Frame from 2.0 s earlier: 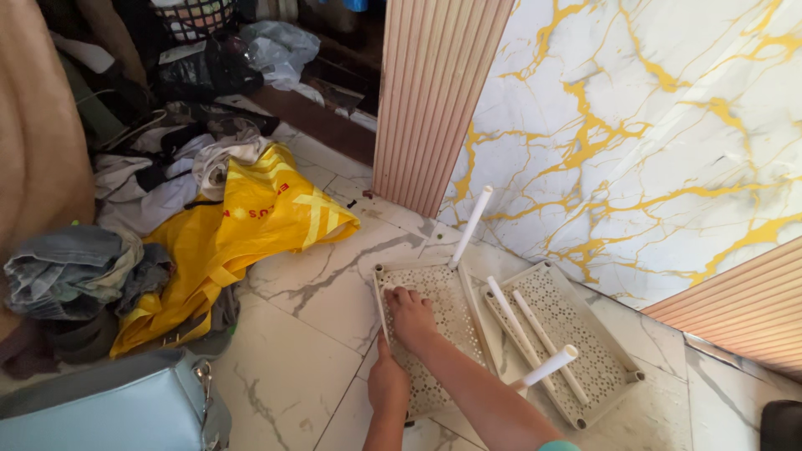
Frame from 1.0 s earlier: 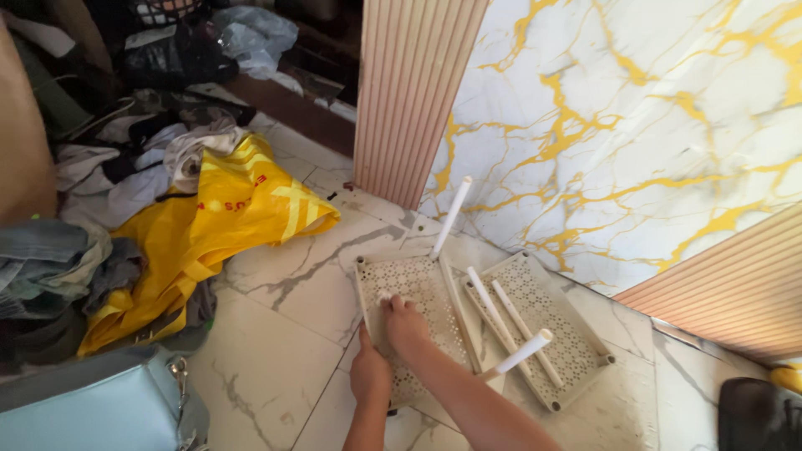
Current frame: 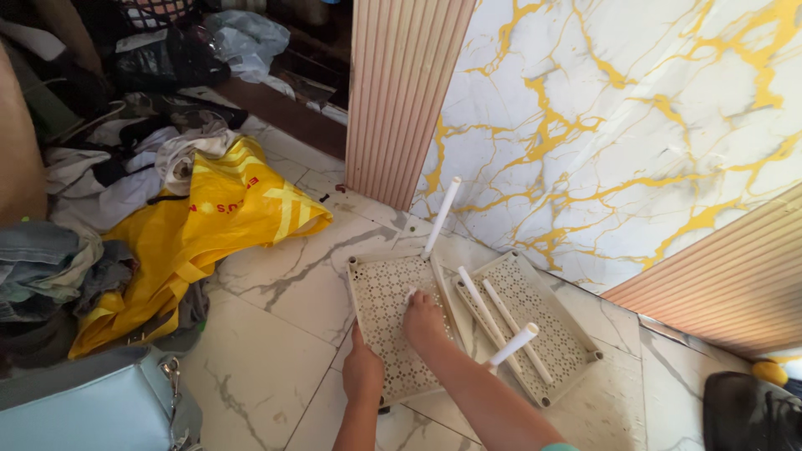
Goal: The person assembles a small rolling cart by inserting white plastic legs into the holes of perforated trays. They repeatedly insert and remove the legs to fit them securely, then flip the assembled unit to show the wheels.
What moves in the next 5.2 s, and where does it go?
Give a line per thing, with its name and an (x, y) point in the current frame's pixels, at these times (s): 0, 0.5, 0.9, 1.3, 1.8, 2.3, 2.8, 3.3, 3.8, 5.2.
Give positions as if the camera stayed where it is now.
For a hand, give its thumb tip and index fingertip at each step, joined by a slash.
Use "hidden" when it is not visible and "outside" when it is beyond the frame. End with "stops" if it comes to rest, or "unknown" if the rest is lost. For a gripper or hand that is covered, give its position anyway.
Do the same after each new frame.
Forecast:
perforated cart tray with black wheels: (403, 326) (408, 325) (444, 320) (390, 314) (406, 306) (419, 304) (427, 314) (429, 333) stops
crumpled white wipe: (412, 293) (416, 329) (437, 305) (463, 277) (408, 285) (412, 278) (420, 292) (376, 399) (373, 307) (293, 285)
left hand: (367, 349)/(354, 320) (368, 343)/(356, 319) (397, 344)/(399, 342) (383, 347)/(413, 346) (399, 323)/(442, 338) (385, 328)/(426, 331) (347, 344)/(349, 326) (329, 370)/(350, 355) (324, 373)/(345, 359) (324, 357)/(340, 358)
right hand: (412, 317)/(415, 309) (423, 352)/(416, 335) outside (473, 298)/(467, 278) (409, 330)/(402, 298) (407, 322)/(402, 291) (425, 332)/(414, 296) (417, 413)/(376, 397) (403, 320)/(376, 299) (316, 297)/(288, 284)

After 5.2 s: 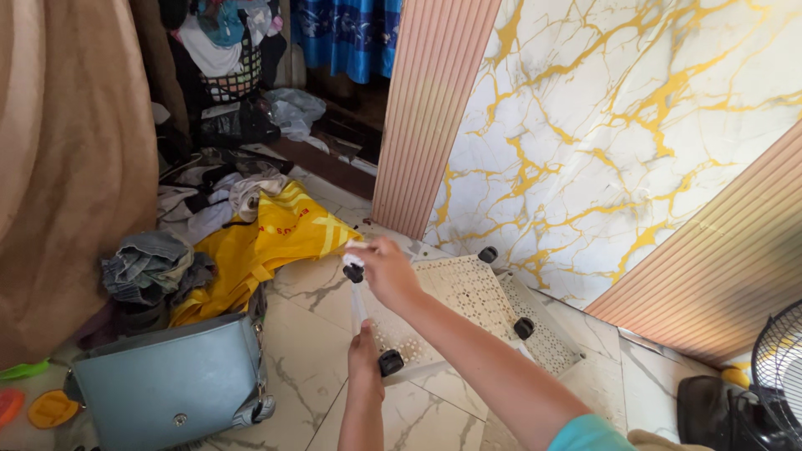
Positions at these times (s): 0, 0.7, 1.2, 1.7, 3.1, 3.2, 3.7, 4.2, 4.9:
perforated cart tray with black wheels: (436, 313) (439, 316) (436, 312) (436, 312) (424, 309) (421, 308) (418, 311) (418, 305) (413, 309)
crumpled white wipe: (355, 258) (367, 280) (371, 295) (373, 278) (366, 305) (377, 301) (475, 285) (355, 326) (472, 286)
left hand: (364, 323)/(373, 332) (366, 325)/(375, 332) (363, 323)/(372, 330) (361, 324)/(370, 331) (353, 325)/(363, 329) (350, 324)/(362, 327) (350, 323)/(363, 328) (343, 327)/(360, 327) (342, 324)/(358, 328)
right hand: (368, 267)/(352, 257) (380, 302)/(362, 293) (378, 293)/(371, 286) (380, 278)/(374, 274) (377, 309)/(372, 307) (393, 301)/(387, 298) (480, 287)/(476, 286) (368, 326)/(363, 325) (479, 290)/(474, 288)

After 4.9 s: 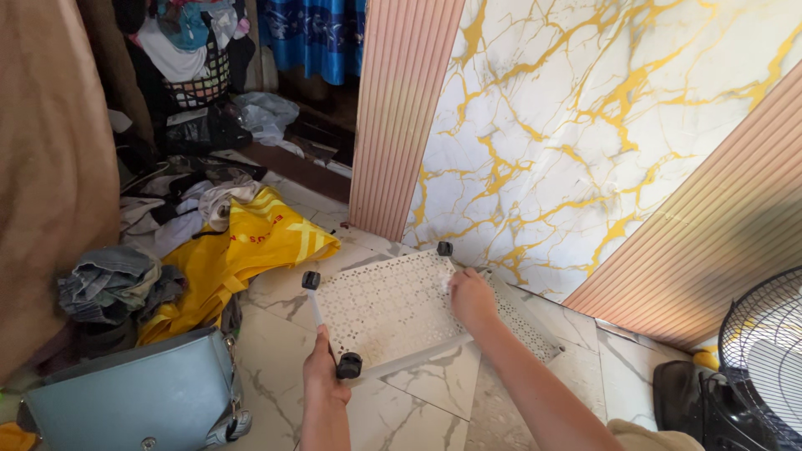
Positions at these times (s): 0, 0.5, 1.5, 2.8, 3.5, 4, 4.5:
perforated cart tray with black wheels: (391, 311) (391, 306) (383, 304) (382, 295) (383, 299) (393, 296) (402, 299)
crumpled white wipe: (449, 284) (367, 321) (401, 328) (376, 352) (462, 314) (476, 262) (510, 250)
left hand: (320, 329)/(337, 333) (319, 329)/(335, 330) (312, 325)/(328, 324) (315, 323)/(332, 312) (306, 323)/(324, 316) (337, 330)/(337, 319) (327, 333)/(331, 315)
right hand: (456, 288)/(451, 286) (379, 324)/(372, 322) (412, 335)/(407, 332) (380, 365)/(380, 357) (465, 319)/(467, 315) (468, 271)/(473, 253) (512, 244)/(514, 236)

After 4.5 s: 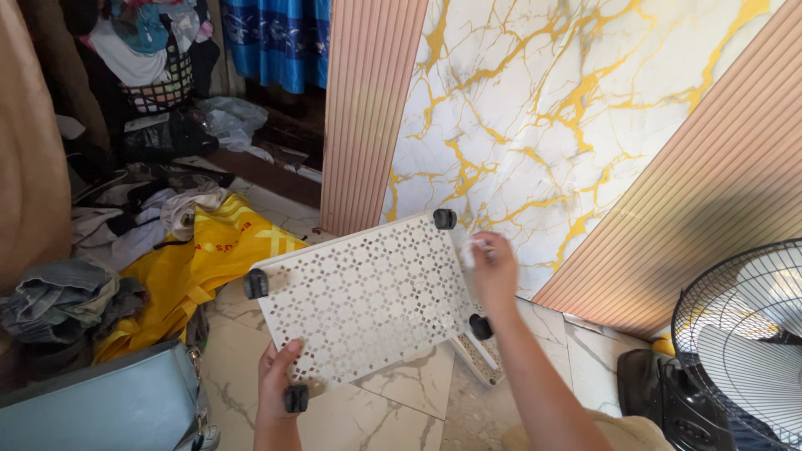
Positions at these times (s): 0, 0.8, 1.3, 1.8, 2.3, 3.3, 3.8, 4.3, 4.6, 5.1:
perforated cart tray with black wheels: (370, 304) (371, 290) (349, 328) (340, 324) (333, 311) (310, 303) stops
crumpled white wipe: (474, 251) hidden hidden hidden hidden (378, 297) (382, 302) hidden hidden hidden
white plastic leg tube: (479, 346) (479, 346) (479, 346) (443, 306) (443, 306) (384, 261) (371, 283) (352, 288) (357, 288) (360, 288)
left hand: (293, 344)/(298, 325) (308, 324)/(281, 314) (331, 326)/(316, 317) (316, 326)/(309, 328) (303, 315)/(306, 324) stops
right hand: (475, 244)/(477, 236) (401, 289)/(419, 293) (342, 363)/(354, 355) (453, 317)/(449, 308) (451, 331)/(453, 315) (386, 288)/(390, 282) (384, 288)/(388, 293) (376, 284)/(381, 294) stops

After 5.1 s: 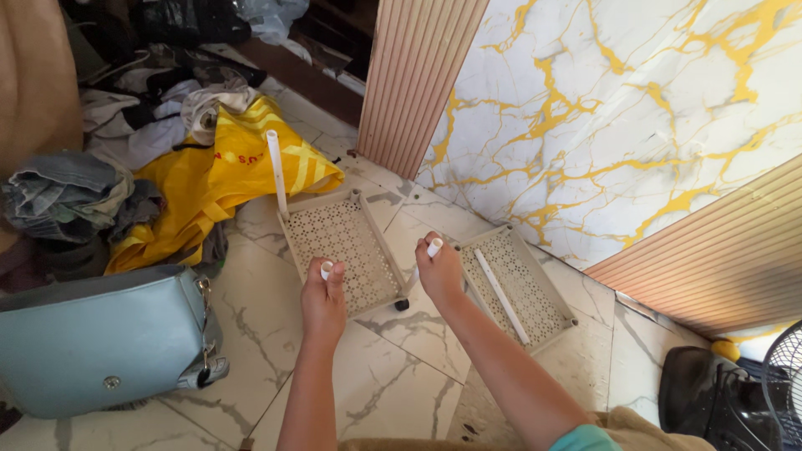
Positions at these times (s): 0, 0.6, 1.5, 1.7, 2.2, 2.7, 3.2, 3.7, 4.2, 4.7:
perforated cart tray with black wheels: (342, 254) (343, 257) (390, 267) (370, 284) (366, 285) stops
white plastic leg tube: (422, 263) (429, 264) (360, 306) hidden hidden hidden hidden hidden hidden hidden
white plastic leg tube: (501, 296) (501, 296) (501, 296) (501, 296) (501, 296) (516, 259) (462, 275) stops
left hand: (341, 265)/(336, 275) (346, 263)/(324, 261) (375, 282)/(367, 263) (331, 268)/(333, 265) (300, 256)/(307, 270) stops
right hand: (421, 243)/(426, 251) (432, 240)/(429, 251) (355, 312)/(361, 295) (343, 320)/(344, 296) (493, 281)/(501, 271) (498, 277)/(511, 277) (446, 273)/(453, 278) stops

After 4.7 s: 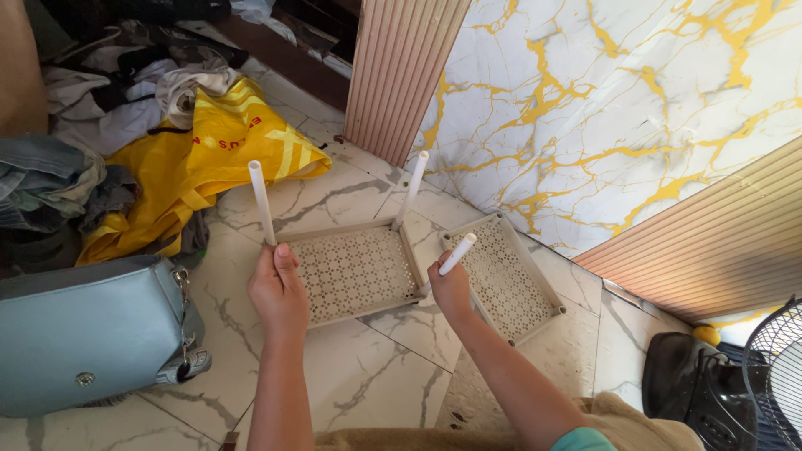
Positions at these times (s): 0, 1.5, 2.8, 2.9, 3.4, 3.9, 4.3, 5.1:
perforated cart tray with black wheels: (351, 272) (341, 266) (345, 256) (345, 256) (343, 256) stops
crumpled white wipe: hidden hidden (390, 223) (392, 223) (385, 225) (381, 230) (386, 227) (377, 252)
left hand: (283, 245)/(292, 262) (281, 251)/(299, 280) (282, 252)/(303, 280) (282, 252)/(303, 279) (282, 254)/(301, 280) (279, 256)/(300, 280) (280, 256)/(301, 281) (282, 251)/(304, 275)
right hand: (435, 265)/(440, 268) (392, 260)/(386, 256) (391, 241)/(394, 218) (390, 240)/(394, 219) (380, 243)/(377, 226) (381, 238)/(391, 222) (389, 235)/(387, 222) (383, 246)/(392, 250)

